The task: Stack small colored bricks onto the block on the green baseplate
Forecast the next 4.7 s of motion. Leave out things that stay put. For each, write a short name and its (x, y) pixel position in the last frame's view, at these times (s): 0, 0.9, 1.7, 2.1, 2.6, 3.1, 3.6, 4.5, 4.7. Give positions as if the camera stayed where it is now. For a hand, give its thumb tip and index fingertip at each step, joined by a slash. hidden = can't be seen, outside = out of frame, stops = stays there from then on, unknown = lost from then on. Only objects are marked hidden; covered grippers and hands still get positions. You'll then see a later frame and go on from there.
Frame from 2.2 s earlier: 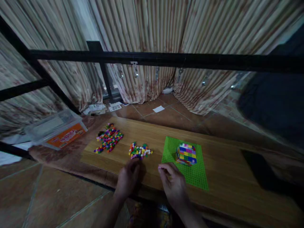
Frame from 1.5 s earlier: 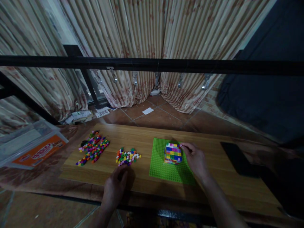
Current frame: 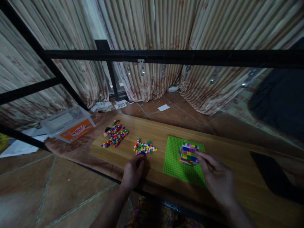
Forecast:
small pale pink brick: hidden hidden hidden (153, 149) (157, 151) (168, 163) (206, 160) (196, 147) (196, 146)
left hand: (142, 161)/(144, 157) (143, 162)/(146, 159) (142, 163)/(145, 159) (142, 163)/(145, 158) (142, 162)/(145, 158) (146, 164)/(147, 158) (149, 161)/(150, 161) stops
right hand: (198, 159)/(194, 154) (150, 143)/(151, 143) (155, 151)/(150, 147) (154, 152)/(150, 148) (157, 150)/(156, 147) (170, 162)/(169, 159) (207, 161)/(205, 158) (197, 147)/(197, 148) (197, 148)/(197, 149)

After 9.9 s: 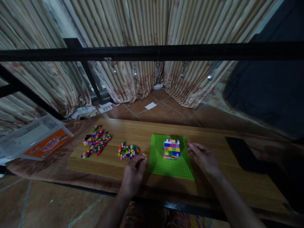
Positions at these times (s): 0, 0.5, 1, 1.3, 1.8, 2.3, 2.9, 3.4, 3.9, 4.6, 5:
small pale pink brick: (189, 145) (176, 151) (179, 151) (182, 147) (176, 142) stops
left hand: (145, 160)/(147, 160) (177, 152)/(176, 151) (177, 154)/(181, 151) (174, 154)/(177, 148) (174, 151)/(174, 143) (176, 151)/(176, 145) (175, 151)/(175, 144) (153, 155)/(154, 150) (124, 162)/(126, 158) (126, 166)/(129, 162) (126, 165)/(129, 162)
right hand: (190, 145)/(188, 146) (182, 153)/(178, 148) (181, 155)/(178, 154) (184, 150)/(182, 148) (179, 142)/(176, 143) (180, 140)/(179, 138) (176, 139)/(175, 140) (187, 141)/(183, 140) (187, 163)/(186, 162) (139, 152)/(136, 147) (135, 149)/(133, 149)

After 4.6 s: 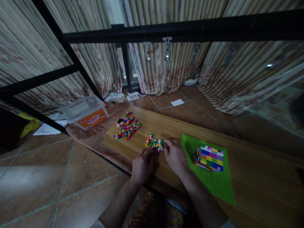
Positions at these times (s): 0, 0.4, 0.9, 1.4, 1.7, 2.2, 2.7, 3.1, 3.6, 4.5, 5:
small green brick: hidden (160, 142) (167, 146) (222, 161) (216, 148) (215, 148) (214, 147) (214, 147) (214, 150) stops
small yellow brick: (173, 153) (173, 153) (173, 153) (173, 153) (173, 153) (173, 153) (173, 153) (173, 153) (173, 153) (170, 152) (180, 160)
left hand: (152, 157)/(155, 154) (152, 156)/(155, 154) (152, 156)/(155, 154) (182, 163)/(188, 159) (202, 157)/(209, 149) (208, 157)/(216, 150) (208, 158)/(215, 151) (207, 158)/(214, 150) (166, 162)/(171, 158) (160, 161)/(163, 160) (160, 161)/(163, 159)
right hand: (166, 147)/(163, 141) (162, 143)/(160, 142) (169, 146)/(166, 145) (228, 165)/(221, 159) (222, 151)/(215, 150) (220, 152)/(214, 150) (217, 150)/(218, 146) (217, 150)/(220, 144) (246, 180)/(243, 174) (173, 153)/(170, 154) (183, 163)/(177, 158)

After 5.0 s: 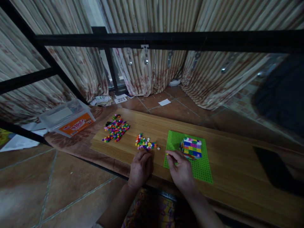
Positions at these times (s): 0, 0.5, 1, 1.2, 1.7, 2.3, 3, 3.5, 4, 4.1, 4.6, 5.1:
small yellow brick: (167, 154) (198, 143) (190, 139) stops
small white brick: (159, 149) (159, 149) (159, 149) (159, 149) (159, 149) (159, 149) (159, 149) (172, 142) (186, 139) hidden hidden hidden
left hand: (150, 158)/(153, 156) (149, 157)/(152, 155) (150, 157)/(153, 154) (149, 157)/(152, 154) (150, 157)/(153, 154) (155, 152)/(158, 149) (159, 149)/(161, 148) (174, 144)/(175, 144) (187, 139)/(192, 139) (186, 139)/(191, 139) (187, 140)/(189, 140) (185, 141)/(188, 140)
right hand: (169, 156)/(164, 153) (200, 145)/(196, 143) (194, 140)/(190, 140) (193, 141)/(191, 141) (194, 143)/(191, 142) (199, 145)/(195, 140) (226, 165)/(223, 163) (223, 164)/(217, 162) (222, 164)/(217, 161) stops

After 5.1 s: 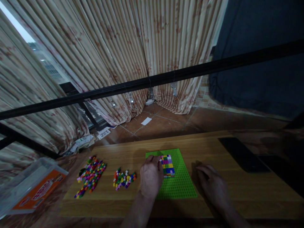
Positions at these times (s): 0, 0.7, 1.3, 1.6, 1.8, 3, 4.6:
left hand: (158, 163)/(162, 159) (159, 160)/(159, 162) (161, 157)/(161, 155) (163, 157)/(162, 158) (164, 157)/(163, 158) (163, 158)/(164, 158) (125, 183)/(129, 176)

